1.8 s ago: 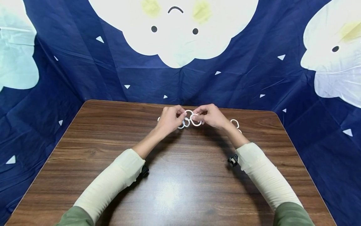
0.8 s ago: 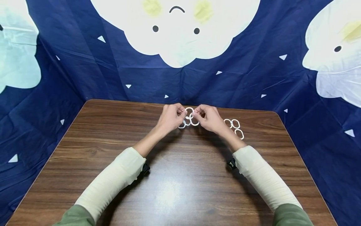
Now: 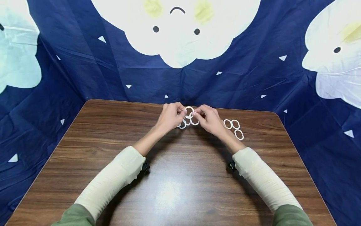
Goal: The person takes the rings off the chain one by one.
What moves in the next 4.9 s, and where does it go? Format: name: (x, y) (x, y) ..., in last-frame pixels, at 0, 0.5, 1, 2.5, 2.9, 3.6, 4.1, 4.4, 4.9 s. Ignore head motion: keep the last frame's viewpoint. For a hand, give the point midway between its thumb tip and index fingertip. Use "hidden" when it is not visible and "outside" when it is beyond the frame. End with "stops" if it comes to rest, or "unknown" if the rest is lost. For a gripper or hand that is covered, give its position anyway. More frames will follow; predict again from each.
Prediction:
white plastic ring: (195, 119) (193, 118) (192, 119) (207, 121) (213, 123) (220, 126) (224, 130) (226, 133) (229, 137)
right hand: (189, 114) (189, 114) (188, 116) (202, 115) (208, 117) (217, 122) (221, 125) (223, 129) (225, 133)

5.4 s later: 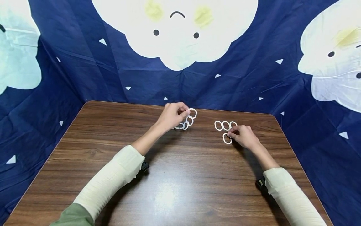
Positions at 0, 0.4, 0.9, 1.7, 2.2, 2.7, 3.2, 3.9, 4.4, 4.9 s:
right hand: (224, 135) (222, 138) (223, 139) (224, 137) (225, 137) (224, 135) (220, 128) (208, 118) (201, 115) (195, 112)

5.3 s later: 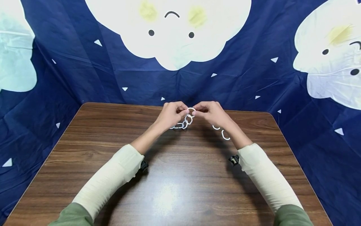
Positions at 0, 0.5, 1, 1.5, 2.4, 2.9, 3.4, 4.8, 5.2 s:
left hand: (184, 111) (184, 111) (183, 112) (180, 114) (182, 118) (181, 117) (180, 115) stops

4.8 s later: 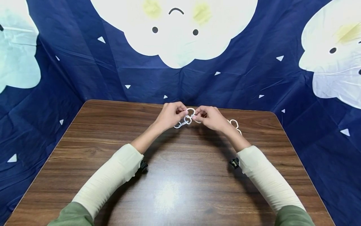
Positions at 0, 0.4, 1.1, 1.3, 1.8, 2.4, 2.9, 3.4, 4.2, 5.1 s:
white plastic ring: (197, 117) (197, 118) (197, 118) (197, 118) (197, 119) (208, 122) (214, 128) (217, 132) (219, 135) (219, 135)
right hand: (189, 117) (190, 116) (191, 115) (191, 115) (190, 114) (202, 117) (210, 124) (214, 129) (216, 132) (217, 135)

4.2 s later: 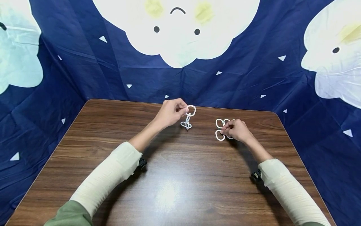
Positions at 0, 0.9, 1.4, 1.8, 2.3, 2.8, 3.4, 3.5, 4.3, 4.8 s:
right hand: (218, 132) (218, 135) (219, 138) (218, 138) (219, 137) (219, 136) (215, 127) (213, 125) (195, 110) (191, 108)

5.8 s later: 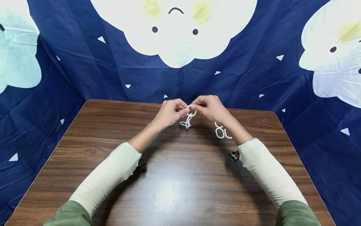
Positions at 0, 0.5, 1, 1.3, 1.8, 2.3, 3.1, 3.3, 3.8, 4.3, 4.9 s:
white plastic ring: (192, 110) (191, 110) (192, 110) (192, 110) (194, 113) (193, 119) (191, 122) (191, 120) (191, 120) (197, 122) (209, 125)
left hand: (184, 110) (183, 112) (184, 118) (185, 118) (182, 115) (181, 113) (180, 113) (180, 112) (179, 112) (181, 111) (184, 111)
right hand: (186, 107) (187, 106) (187, 106) (187, 106) (188, 108) (189, 115) (187, 117) (187, 115) (187, 115) (192, 116) (205, 120)

